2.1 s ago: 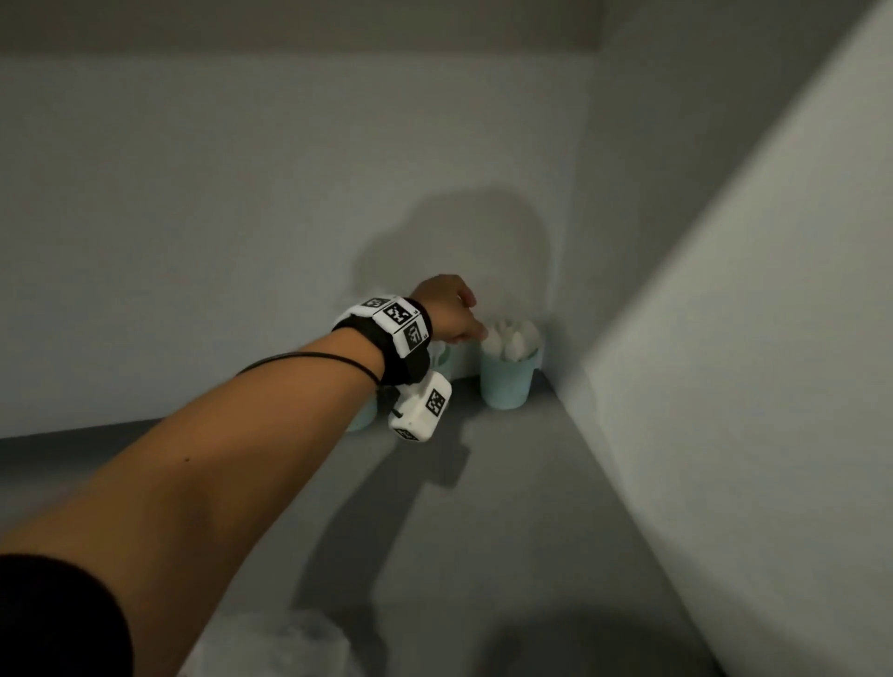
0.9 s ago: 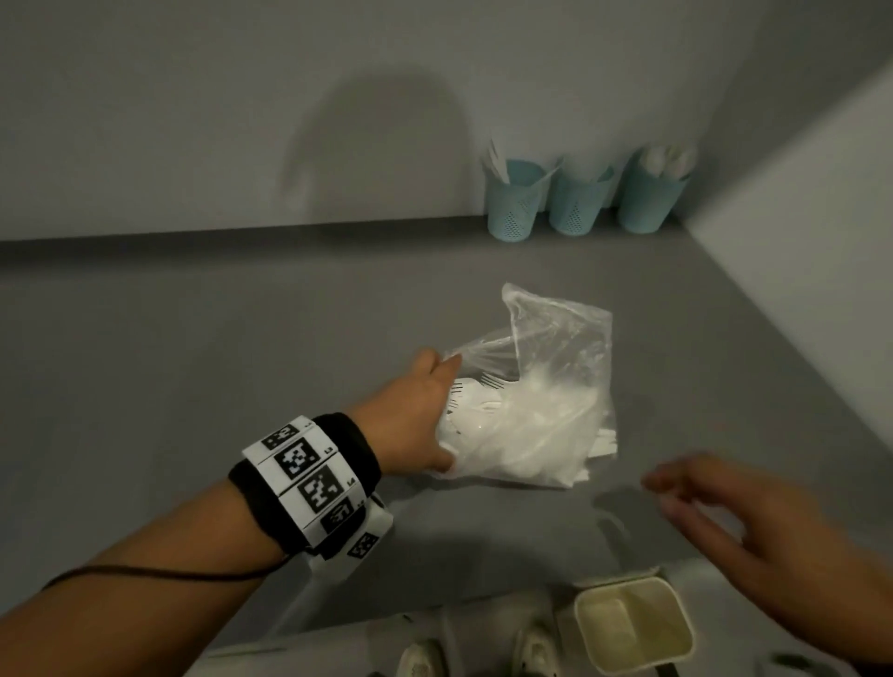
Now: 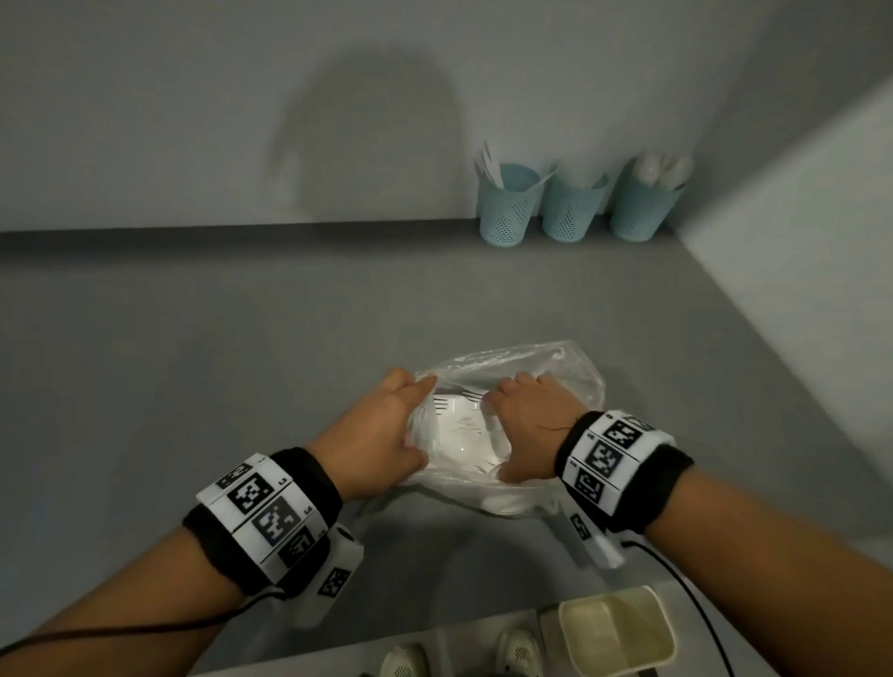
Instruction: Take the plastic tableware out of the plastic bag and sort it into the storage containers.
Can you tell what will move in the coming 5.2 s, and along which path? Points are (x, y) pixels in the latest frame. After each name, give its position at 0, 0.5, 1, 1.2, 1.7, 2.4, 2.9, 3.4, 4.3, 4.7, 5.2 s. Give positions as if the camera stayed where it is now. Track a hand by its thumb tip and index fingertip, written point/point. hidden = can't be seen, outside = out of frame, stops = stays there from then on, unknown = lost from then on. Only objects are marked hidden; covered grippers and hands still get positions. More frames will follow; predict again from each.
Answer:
clear plastic bag of cutlery: (502, 426) (500, 438) (504, 440) (504, 453) (497, 442) (386, 364) stops
bunch of white cutlery, mostly forks: hidden hidden (478, 424) (474, 426) (475, 348) (506, 225) (525, 237) (521, 221) (592, 186) (590, 172) (584, 171)
pair of white plastic spoons: hidden hidden hidden hidden hidden hidden hidden (554, 197) (633, 176) (703, 126) (669, 146)
left hand: (428, 448)/(436, 369) (414, 436)/(420, 366) (425, 438)/(430, 364) (423, 437)/(430, 365) (406, 407)/(416, 347) (555, 278)/(541, 231) (557, 257)/(572, 284) (536, 226)/(564, 219) (610, 181)/(625, 170) (605, 169)/(606, 172) (595, 168)/(602, 167)
right hand: (492, 466)/(484, 400) (477, 446)/(480, 408) (492, 450)/(491, 416) (490, 450)/(501, 426) (465, 379)/(495, 387) (494, 210)/(468, 237) (498, 223)/(505, 269) (523, 214)/(529, 249) (612, 189)/(624, 201) (688, 127)/(700, 139) (650, 151)/(670, 159)

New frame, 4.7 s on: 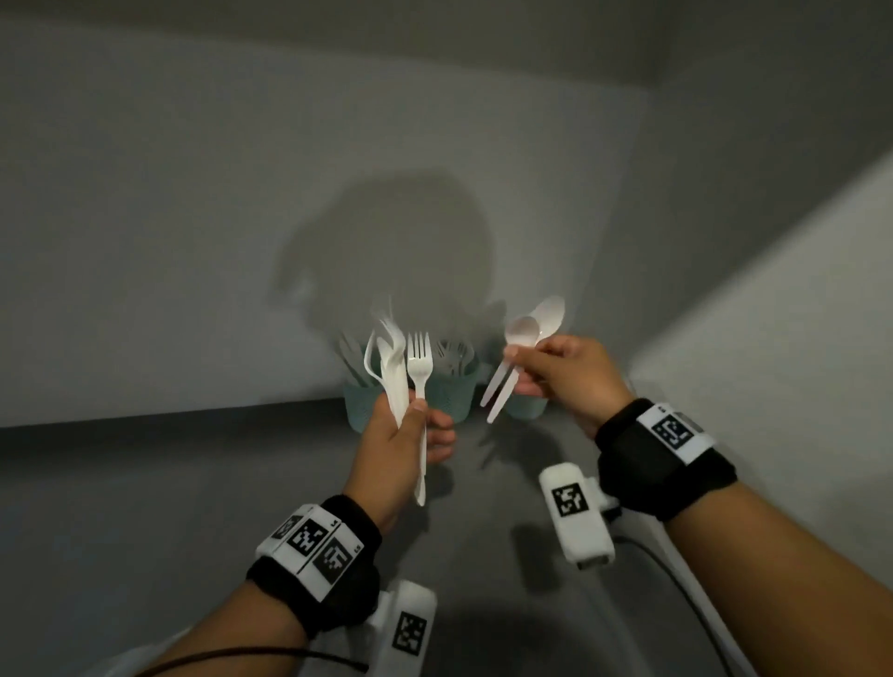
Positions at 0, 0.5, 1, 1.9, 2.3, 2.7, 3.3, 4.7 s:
bunch of white cutlery, mostly forks: (406, 398) (421, 380) (428, 389) (412, 436) (401, 429) (392, 425) (346, 402) (369, 388)
pair of white plastic spoons: (520, 352) (535, 332) hidden hidden hidden hidden hidden hidden
pair of white plastic forks: hidden hidden hidden (445, 379) (441, 382) (439, 385) (453, 336) hidden
left hand: (418, 397)/(429, 393) (434, 376)/(443, 373) (444, 385)/(456, 392) (431, 431)/(454, 438) (422, 429)/(447, 422) (411, 420)/(437, 419) (365, 397)/(371, 409) (380, 398)/(388, 389)
right hand: (506, 352)/(519, 365) (518, 334)/(538, 344) (458, 354)/(463, 367) (425, 410)/(414, 424) (419, 416)/(416, 423) (413, 403)/(410, 410) (449, 351)/(457, 350) (379, 389)/(374, 390)

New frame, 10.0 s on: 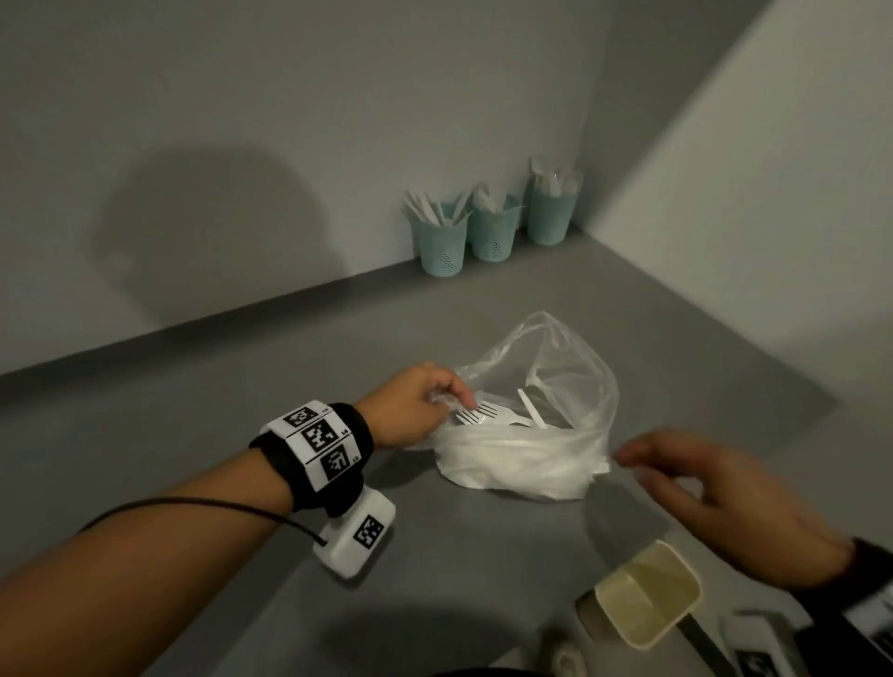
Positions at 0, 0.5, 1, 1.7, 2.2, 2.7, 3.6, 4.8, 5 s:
clear plastic bag of cutlery: hidden (509, 454) (505, 441) (508, 434) (480, 404) (476, 408) (486, 381) stops
bunch of white knives, forks and spoons: hidden hidden (479, 440) (499, 398) (524, 323) (532, 290) (552, 263) (650, 198) (643, 191)
single white plastic spoon: hidden hidden hidden hidden (499, 360) (512, 320) (466, 247) (572, 144) (568, 143)

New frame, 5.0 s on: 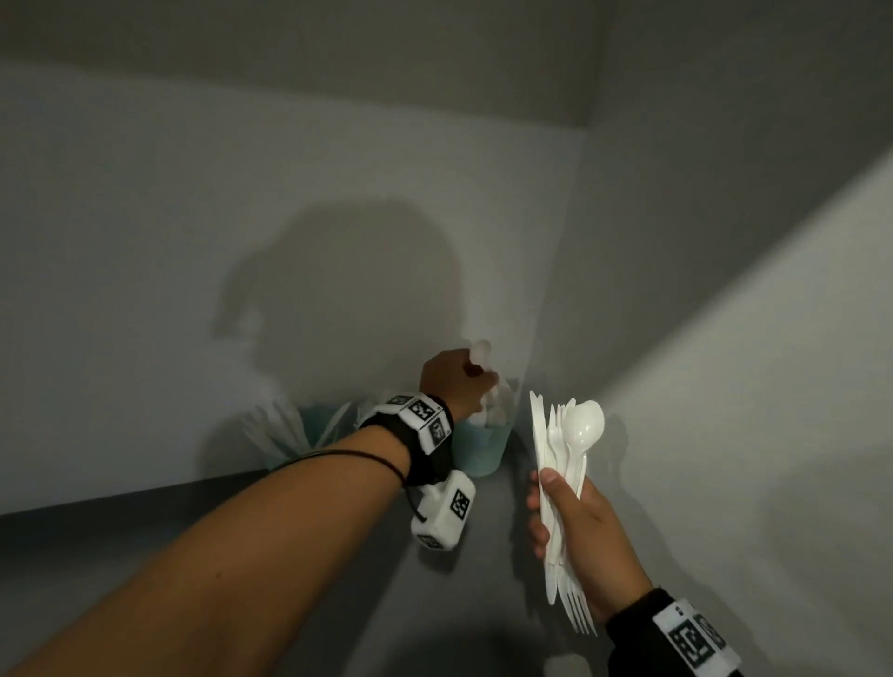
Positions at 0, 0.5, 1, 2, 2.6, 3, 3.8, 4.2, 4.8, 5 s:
bunch of white knives, forks and spoons: (561, 489) (573, 464) (546, 492) (454, 543) (447, 524) (429, 524) (392, 465) (398, 469) (404, 459) (416, 439)
single white plastic spoon: (481, 370) (495, 384) hidden hidden hidden hidden hidden hidden hidden hidden
bunch of white plastic knives: hidden hidden (529, 488) (401, 540) (363, 494) (319, 518) (297, 414) (307, 424) (294, 429) (284, 427)
left hand: (501, 371)/(490, 384) (504, 392)/(474, 387) (534, 465)/(543, 467) (433, 524)/(441, 512) (415, 487)/(419, 480) (383, 509)/(384, 514) (329, 446)/(299, 445) (283, 417)/(274, 428) (321, 391)/(297, 426) (385, 462)/(368, 473)
right hand: (543, 468)/(528, 493) (555, 452)/(537, 461) (533, 472)/(506, 492) (438, 518)/(392, 552) (425, 498)/(398, 538) (406, 505)/(372, 542) (367, 452)/(378, 504) (373, 451)/(380, 498) (383, 439)/(384, 486) (398, 415)/(384, 453)

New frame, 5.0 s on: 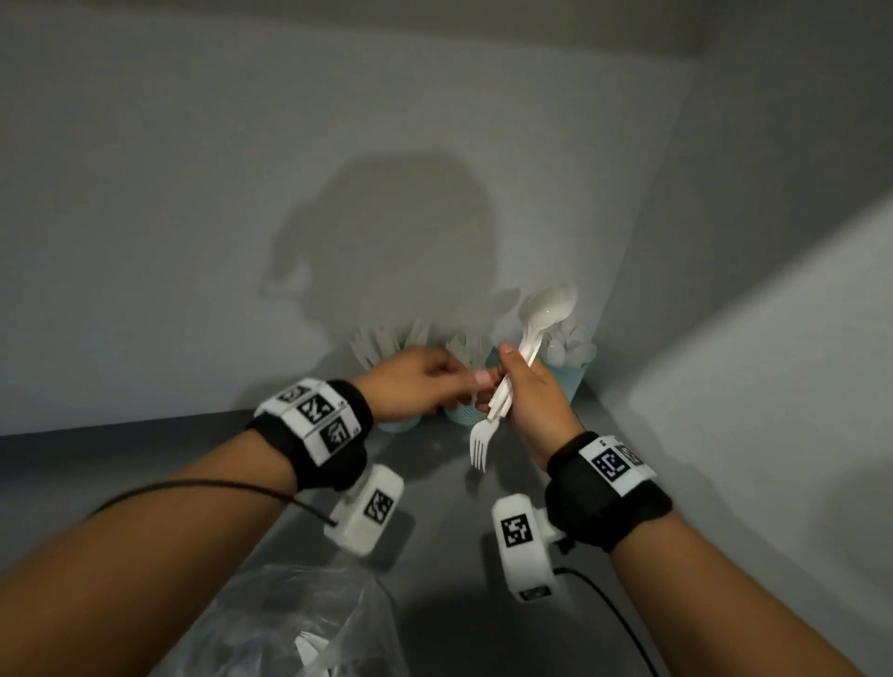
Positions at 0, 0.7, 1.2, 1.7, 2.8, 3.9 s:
bunch of white knives, forks and spoons: (520, 363) (589, 362) (523, 380) (521, 376) (551, 386) (548, 358)
few white plastic forks: hidden (489, 407) (489, 384) (488, 373) (453, 331) (496, 348)
left hand: (495, 379)/(473, 392) (488, 422)/(484, 412) (485, 378)/(482, 365) (524, 379)/(542, 381) (462, 318)/(462, 336) (510, 322)/(508, 328)
right hand: (502, 342)/(493, 373) (563, 349)/(553, 363) (500, 385)/(489, 409) (507, 385)/(484, 421) (537, 381)/(528, 394) (543, 360)/(535, 362)

